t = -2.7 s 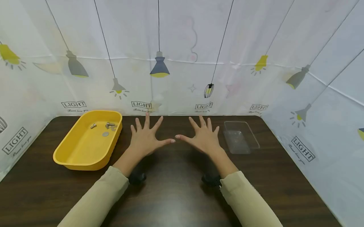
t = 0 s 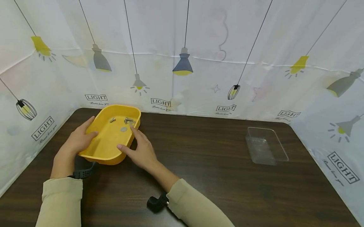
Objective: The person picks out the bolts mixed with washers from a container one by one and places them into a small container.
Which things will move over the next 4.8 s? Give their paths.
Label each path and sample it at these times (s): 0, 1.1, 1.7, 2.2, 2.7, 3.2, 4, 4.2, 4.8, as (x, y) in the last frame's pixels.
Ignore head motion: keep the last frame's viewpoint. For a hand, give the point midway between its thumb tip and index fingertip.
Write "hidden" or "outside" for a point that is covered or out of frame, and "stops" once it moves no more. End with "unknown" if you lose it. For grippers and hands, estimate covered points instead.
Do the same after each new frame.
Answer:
yellow plastic tray: (111, 135) (126, 137) (143, 137) (155, 138) (169, 142) (177, 144) (187, 147) stops
small silver bolt: (113, 120) (126, 121) (139, 122) (150, 124) (162, 128) (165, 128) (174, 132) stops
small silver bolt: hidden (145, 135) (160, 135) (171, 135) (185, 138) (192, 139) (199, 142) stops
left hand: (102, 124) (117, 121) (134, 123) (143, 127) (157, 132) (164, 136) (173, 140) stops
right hand: (131, 134) (149, 136) (167, 137) (180, 139) (195, 141) (203, 143) (213, 147) stops

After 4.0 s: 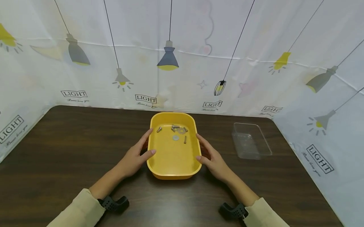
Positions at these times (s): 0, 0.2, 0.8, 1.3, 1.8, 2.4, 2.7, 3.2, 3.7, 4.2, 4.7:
right hand: (200, 144) (200, 144) (200, 144) (199, 144) (198, 133) (175, 123) (167, 123) (163, 126) (163, 132) (163, 134) (164, 137)

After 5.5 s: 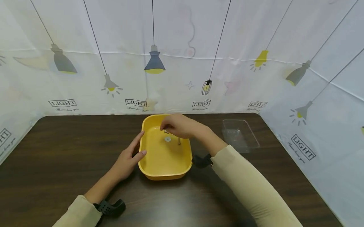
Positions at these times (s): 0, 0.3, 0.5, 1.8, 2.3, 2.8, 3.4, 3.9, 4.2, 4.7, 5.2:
small silver bolt: (162, 129) (180, 125) (192, 124) (227, 126) (228, 128) hidden hidden hidden hidden hidden (227, 133)
right hand: (168, 131) (186, 128) (197, 126) (232, 127) (233, 130) (232, 132) (232, 132) (232, 132) (232, 132) (233, 133) (233, 126)

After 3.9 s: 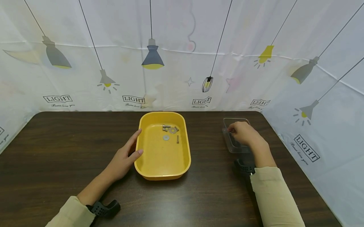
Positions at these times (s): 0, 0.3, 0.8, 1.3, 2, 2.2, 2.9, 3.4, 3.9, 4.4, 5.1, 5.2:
right hand: (233, 132) (233, 132) (234, 132) (234, 125) (216, 126) (201, 123) (183, 134) (179, 141) (178, 144) (178, 144) stops

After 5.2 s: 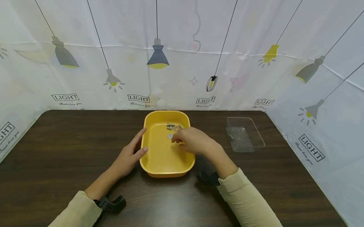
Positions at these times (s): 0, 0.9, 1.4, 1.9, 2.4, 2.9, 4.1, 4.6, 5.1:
small silver bolt: (182, 138) (182, 138) (182, 138) (182, 138) hidden hidden (176, 149) (169, 144) (167, 143)
right hand: (180, 144) (177, 144) (181, 137) (181, 137) (184, 138) (182, 137) (179, 146) (177, 143) (174, 143)

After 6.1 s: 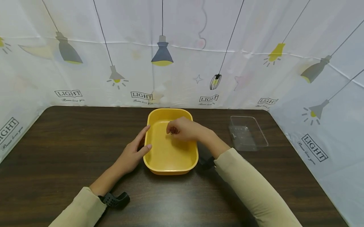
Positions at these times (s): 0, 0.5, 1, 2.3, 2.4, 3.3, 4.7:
small silver bolt: (168, 134) (173, 126) (174, 126) (244, 119) (244, 120) (240, 131) (238, 132)
right hand: (175, 135) (177, 127) (181, 128) (247, 119) (247, 120) (243, 130) (241, 131)

